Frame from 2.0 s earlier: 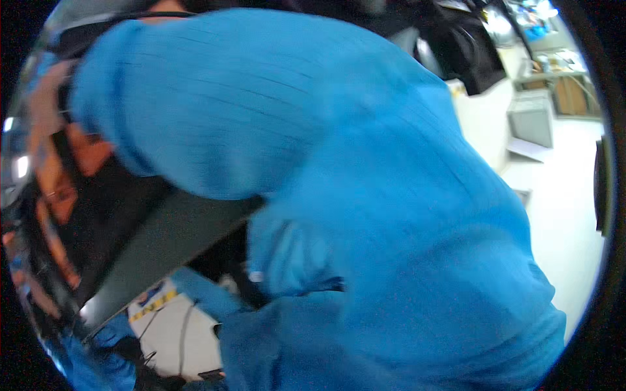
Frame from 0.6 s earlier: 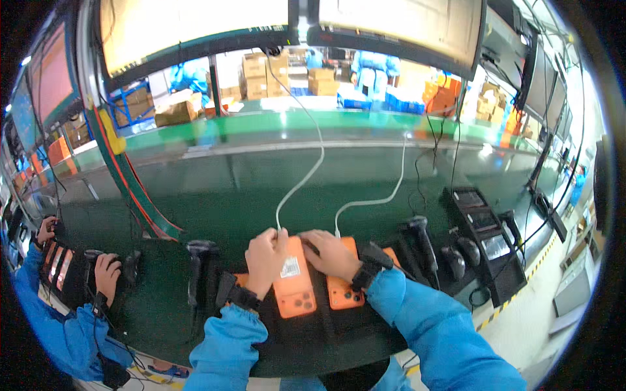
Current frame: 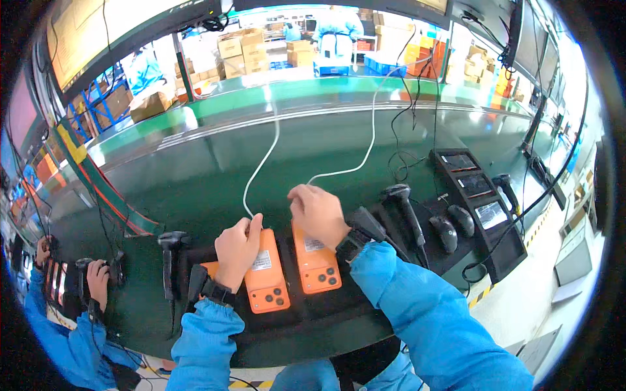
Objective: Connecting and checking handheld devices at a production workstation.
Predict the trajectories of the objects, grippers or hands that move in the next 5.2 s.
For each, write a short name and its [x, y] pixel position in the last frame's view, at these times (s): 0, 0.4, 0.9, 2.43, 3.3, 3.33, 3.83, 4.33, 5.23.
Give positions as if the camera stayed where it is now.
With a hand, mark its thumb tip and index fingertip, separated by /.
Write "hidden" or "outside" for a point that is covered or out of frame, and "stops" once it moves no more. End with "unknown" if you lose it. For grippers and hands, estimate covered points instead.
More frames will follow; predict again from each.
orange smartphone: [263, 271] [268, 278] [227, 274] [238, 275] [264, 286] stops
white USB cable: [277, 127] [254, 118] stops
white USB cable: [373, 139] [375, 143] [378, 153] [382, 166] [375, 164] [374, 164] [415, 126] stops
left hand: [257, 216]/[252, 231] [279, 234]/[261, 243] [218, 208]/[224, 248] [214, 210]/[221, 255] [277, 251]/[265, 252] [275, 247]/[264, 248] [277, 244]/[268, 236] [287, 243]/[281, 239] [284, 245]/[278, 238]
right hand: [292, 203]/[292, 198] [298, 212]/[312, 222] [299, 202]/[309, 211] [314, 213]/[327, 216] [306, 217]/[314, 220] [306, 216]/[315, 219] [305, 222]/[311, 228] [289, 237]/[292, 234] [286, 239]/[291, 237]

